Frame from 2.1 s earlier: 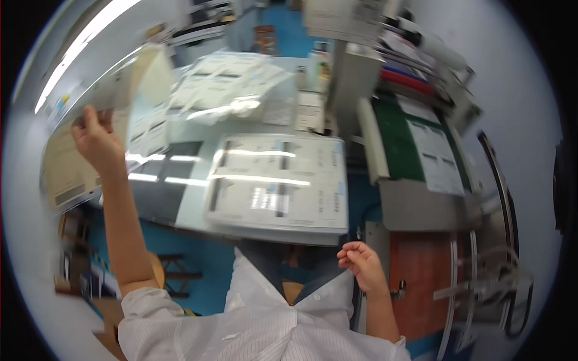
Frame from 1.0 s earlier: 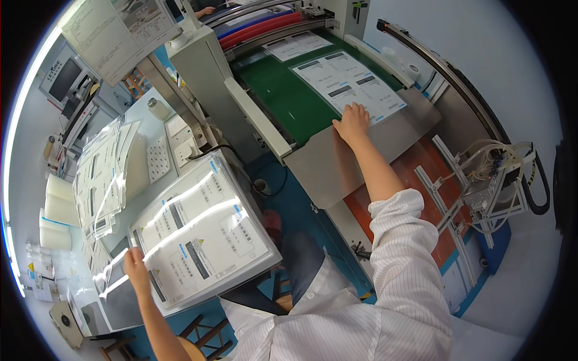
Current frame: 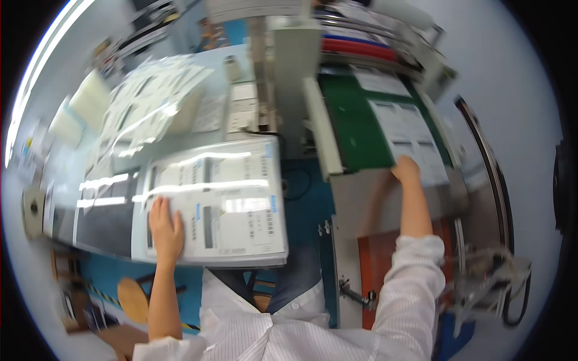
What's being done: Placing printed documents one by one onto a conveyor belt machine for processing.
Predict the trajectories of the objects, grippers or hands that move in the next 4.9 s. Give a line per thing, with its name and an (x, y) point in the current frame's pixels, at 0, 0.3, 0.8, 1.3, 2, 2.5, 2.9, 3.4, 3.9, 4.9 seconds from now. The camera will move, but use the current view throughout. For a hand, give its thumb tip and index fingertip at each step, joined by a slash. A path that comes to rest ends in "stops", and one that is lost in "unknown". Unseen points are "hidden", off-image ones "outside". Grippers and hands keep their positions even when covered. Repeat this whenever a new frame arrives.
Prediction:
glossy printed label sheet: (408, 141) (420, 139) (413, 138) (238, 189) (220, 201) (217, 197) (220, 194) (226, 191) (219, 189) (219, 189)
glossy printed label sheet: (382, 83) (382, 83) (382, 83) (382, 83) (382, 83) (382, 83) (382, 83) (382, 83) (382, 83) (416, 154)
left hand: (176, 213)/(166, 199) (185, 210)/(171, 196) (185, 210)/(171, 197) (166, 207)/(174, 200) (153, 236)/(154, 230) (151, 234)/(146, 225) (150, 234)/(145, 223) (154, 219)/(148, 210) (155, 216)/(147, 209) (152, 216)/(143, 211)
right hand: (396, 169)/(402, 166) (416, 169)/(417, 163) (418, 161)/(419, 153) (289, 262)/(288, 260) (271, 256)/(264, 250) (269, 252)/(260, 244) (280, 245)/(279, 233) (291, 235)/(300, 218) (285, 239)/(296, 221) (394, 189)/(412, 183)

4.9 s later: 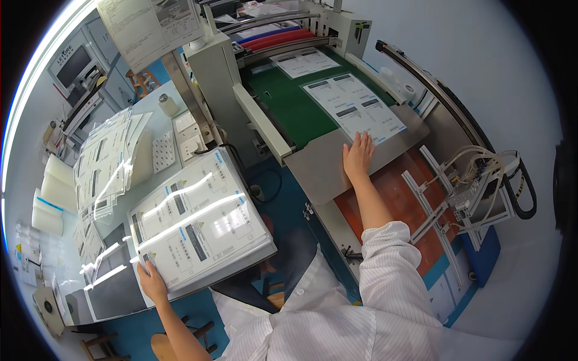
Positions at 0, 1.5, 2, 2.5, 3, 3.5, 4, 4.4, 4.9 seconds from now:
glossy printed label sheet: (354, 107) (190, 216) (191, 236) (182, 236) (191, 228) stops
glossy printed label sheet: (304, 62) (304, 62) (304, 62) (304, 62) (304, 62) (304, 62) (304, 62) (304, 62) (364, 124)
left hand: (147, 262)/(139, 262) (139, 267)/(131, 263) (156, 261)/(158, 258) (156, 287)/(154, 286) (158, 288)/(151, 284) (157, 289)/(149, 285) (156, 290)/(149, 285) (155, 293)/(146, 290) (156, 267)/(142, 264)
right hand: (346, 146)/(360, 134) (269, 261)/(257, 261) (278, 252)/(267, 253) (273, 235)/(260, 230) (292, 234)/(284, 211) (269, 230)/(271, 224) (302, 203)/(298, 198) (350, 163)/(356, 154) (371, 168)/(374, 150)

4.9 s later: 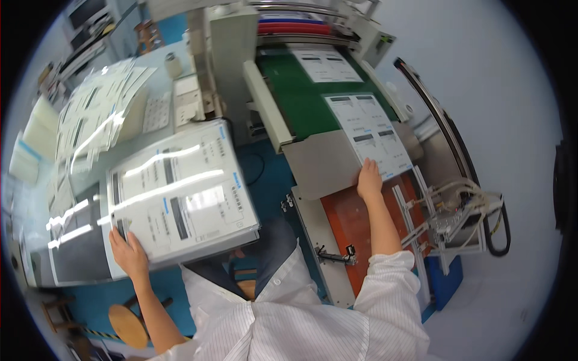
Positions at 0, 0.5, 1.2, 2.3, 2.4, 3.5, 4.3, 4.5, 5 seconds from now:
glossy printed label sheet: (368, 134) (162, 210) (155, 215) (179, 193) stops
glossy printed label sheet: (326, 66) (326, 66) (326, 66) (326, 66) (326, 66) (326, 66) (357, 160) (357, 162) (184, 183)
left hand: (128, 233)/(114, 227) (135, 225)/(119, 218) (120, 233)/(116, 226) (122, 226)/(122, 225) (123, 225)/(121, 224) (117, 228)/(110, 226) (120, 230)/(113, 228) (123, 229)/(116, 228) (112, 227)/(110, 220)
right hand: (363, 176)/(370, 160) (349, 173)/(336, 150) (255, 226)/(229, 217) (251, 198)/(258, 185) (253, 197)/(264, 182) (347, 149)/(367, 140) (328, 203)/(344, 182) (337, 195)/(344, 178) (281, 237)/(255, 229)

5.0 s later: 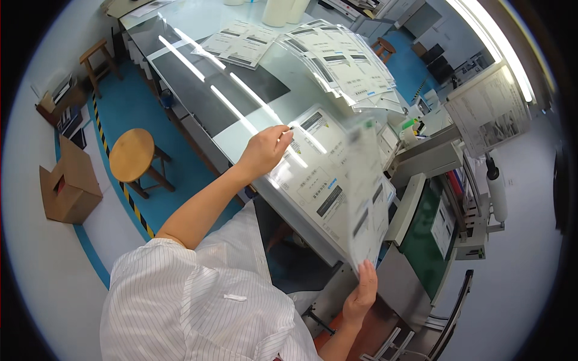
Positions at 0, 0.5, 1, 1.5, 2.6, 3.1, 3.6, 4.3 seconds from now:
glossy printed label sheet: (366, 197) (328, 177) (326, 182) (331, 183) (334, 182) (334, 182) (334, 182) hidden
glossy printed label sheet: (443, 227) (443, 227) (443, 227) (443, 227) (427, 278) (413, 284) (398, 291) (328, 184)
left hand: (292, 137)/(287, 128) (272, 145)/(272, 134) (271, 147)/(271, 135) (283, 139)/(276, 124) (274, 133)/(268, 119) (278, 137)/(272, 123) (288, 141)/(281, 129) (279, 144)/(281, 144)
right hand: (362, 283)/(362, 264) (354, 255)/(349, 234) (346, 256)/(345, 236) (360, 250)/(365, 243) (404, 278)/(412, 282) (393, 278)/(401, 282) (371, 293)/(381, 286) (341, 253)/(333, 238)

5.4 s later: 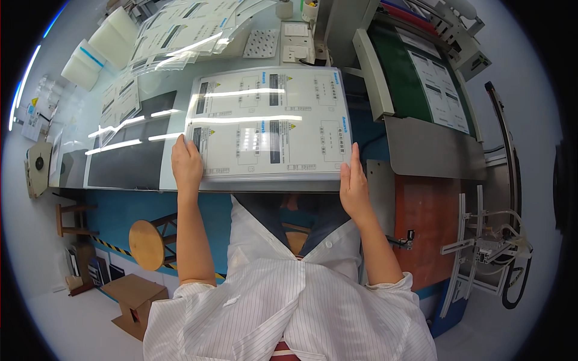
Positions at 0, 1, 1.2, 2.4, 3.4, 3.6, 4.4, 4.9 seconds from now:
glossy printed label sheet: (440, 91) (440, 91) (440, 91) (449, 123) (364, 57) (279, 129) (263, 124) (271, 119)
left hand: (189, 141)/(183, 136) (180, 143)/(172, 138) (179, 144)/(172, 140) unknown
right hand: (346, 164)/(355, 145) (430, 129)/(439, 126) (431, 128)/(441, 125) (431, 135)/(432, 133) (393, 153)/(389, 135) (341, 174)/(325, 162) (295, 176)/(288, 154) (356, 142)/(358, 126)

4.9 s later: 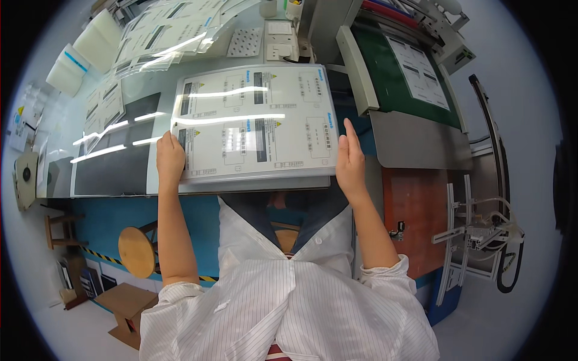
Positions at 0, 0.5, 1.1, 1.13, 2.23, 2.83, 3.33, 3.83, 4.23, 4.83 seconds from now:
glossy printed label sheet: (418, 72) (418, 72) (418, 72) (418, 72) (431, 142) (404, 112) (237, 143) (252, 124) stops
left hand: (173, 135)/(171, 132) (169, 137)/(171, 133) (162, 140)/(160, 138) (162, 140)/(160, 138) (167, 140)/(169, 144) (175, 135)/(177, 138) (155, 143)/(176, 142) (180, 130)/(173, 123) (177, 134)/(171, 125) (169, 134)/(166, 127)
right hand: (341, 139)/(342, 123) (358, 136)/(349, 132) (400, 131)/(419, 126) (401, 130)/(420, 125) (386, 157)/(408, 150) (401, 154)/(400, 129) (335, 192)/(317, 186) (336, 170)/(327, 156) (335, 172)/(324, 155) (374, 176)/(370, 152)

